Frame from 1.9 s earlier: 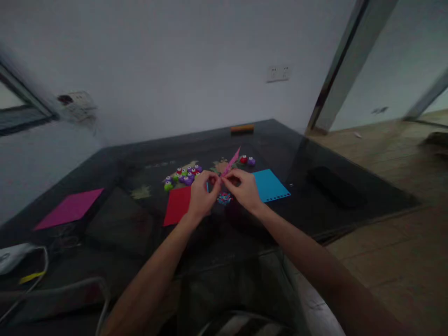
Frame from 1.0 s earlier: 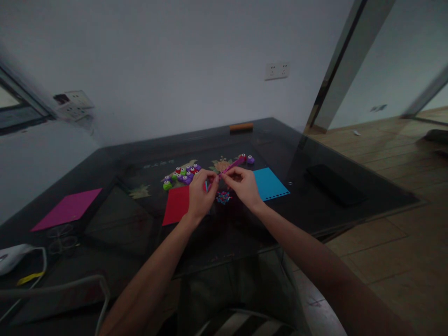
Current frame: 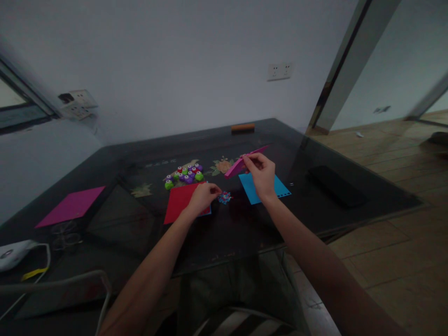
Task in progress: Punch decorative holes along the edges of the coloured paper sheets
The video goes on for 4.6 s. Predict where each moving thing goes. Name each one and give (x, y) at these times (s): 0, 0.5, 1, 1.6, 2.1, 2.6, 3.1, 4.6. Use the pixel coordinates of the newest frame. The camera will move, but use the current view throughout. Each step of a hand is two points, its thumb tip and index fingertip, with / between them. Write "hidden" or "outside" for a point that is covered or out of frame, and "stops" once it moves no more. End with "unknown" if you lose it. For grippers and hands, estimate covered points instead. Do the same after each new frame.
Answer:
pink paper sheet with punched edge: (242, 161) (241, 161) (242, 161) (240, 162) (222, 167) (207, 158) (211, 158) (228, 170)
left hand: (220, 193)/(222, 194) (214, 190)/(217, 189) (215, 195)/(219, 193) (221, 192)/(220, 189) (201, 166)/(213, 164) (192, 164)/(193, 158) (201, 166)/(198, 161) (210, 171)/(209, 172)
right hand: (245, 157)/(244, 160) (244, 157)/(244, 159) (244, 157)/(244, 160) (243, 158)/(243, 160) (231, 170)/(233, 170) (220, 180)/(222, 180) (221, 176)/(225, 182) (244, 159)/(244, 161)

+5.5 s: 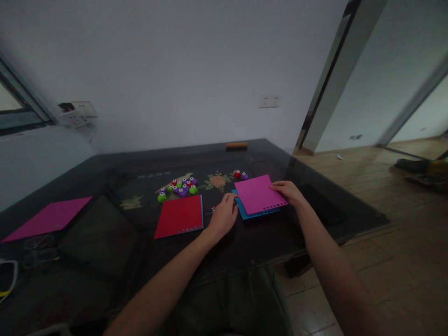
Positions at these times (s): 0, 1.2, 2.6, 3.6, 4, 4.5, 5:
left hand: (237, 207)/(242, 199) (245, 219)/(246, 209) (241, 219)/(247, 211) stops

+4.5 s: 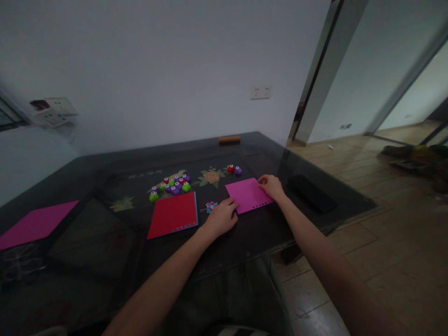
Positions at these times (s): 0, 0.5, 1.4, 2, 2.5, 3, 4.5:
left hand: (235, 213)/(241, 205) (235, 213)/(241, 204) (234, 210)/(240, 198) (162, 195)/(167, 192) (173, 206)/(172, 197) (173, 206)/(171, 197) (163, 196)/(165, 194)
right hand: (259, 185)/(259, 182) (261, 184)/(260, 183) (261, 183)/(261, 181) (234, 180)/(232, 179) (185, 204)/(190, 194) (186, 204)/(190, 195) (189, 199)/(188, 191)

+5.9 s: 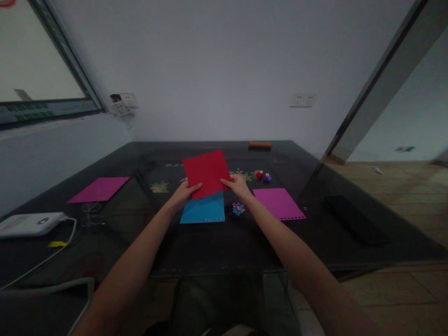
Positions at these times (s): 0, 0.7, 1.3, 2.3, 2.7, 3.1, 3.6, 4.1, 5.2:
red paper sheet: (206, 174) (206, 173) (206, 175) (175, 160) (179, 161) (187, 163) (194, 166) (216, 167) (226, 171)
green craft hole punch: (215, 184) (215, 184) (215, 184) (215, 184) (215, 184) (215, 183) (223, 181) (242, 191) (246, 194)
left hand: (203, 184)/(205, 181) (205, 186)/(206, 183) (206, 189)/(206, 181) (186, 175)/(185, 173) (189, 176)/(189, 176) (196, 179)/(196, 180) (201, 181)/(201, 184) (223, 184)/(225, 188) (232, 195)/(233, 200)
right hand: (219, 180)/(219, 181) (223, 174)/(221, 181) (226, 173)/(221, 179) (221, 177)/(220, 184) (216, 180)/(220, 179) (211, 185)/(218, 180) (220, 184)/(224, 181) (240, 197)/(241, 189) (244, 197)/(243, 193)

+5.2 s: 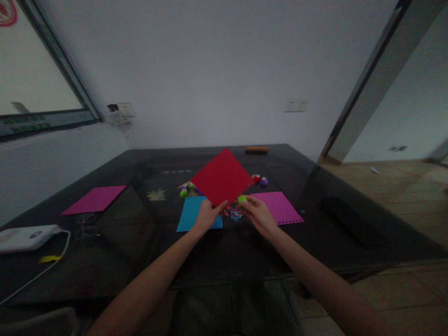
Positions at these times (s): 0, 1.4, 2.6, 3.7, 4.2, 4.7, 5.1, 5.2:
red paper sheet: (223, 177) (229, 182) stops

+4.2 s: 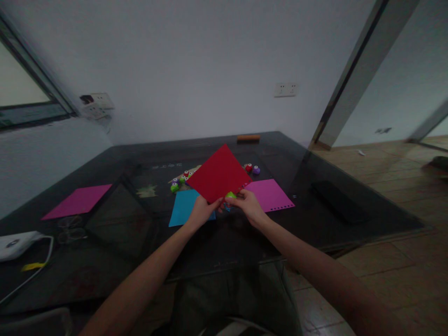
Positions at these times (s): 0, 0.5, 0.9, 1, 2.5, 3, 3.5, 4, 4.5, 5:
red paper sheet: (220, 175) (220, 174) (220, 174) (220, 174) (219, 174) (219, 175) (216, 174) (213, 173) (210, 172) (208, 171)
right hand: (226, 200)/(226, 193) (226, 200)/(227, 193) (226, 200)/(227, 193) (227, 200)/(227, 193) (227, 199)/(228, 192) (228, 199)/(228, 193) (226, 200)/(227, 193) (226, 201)/(226, 194) (231, 191)/(226, 193) (239, 183)/(230, 192)

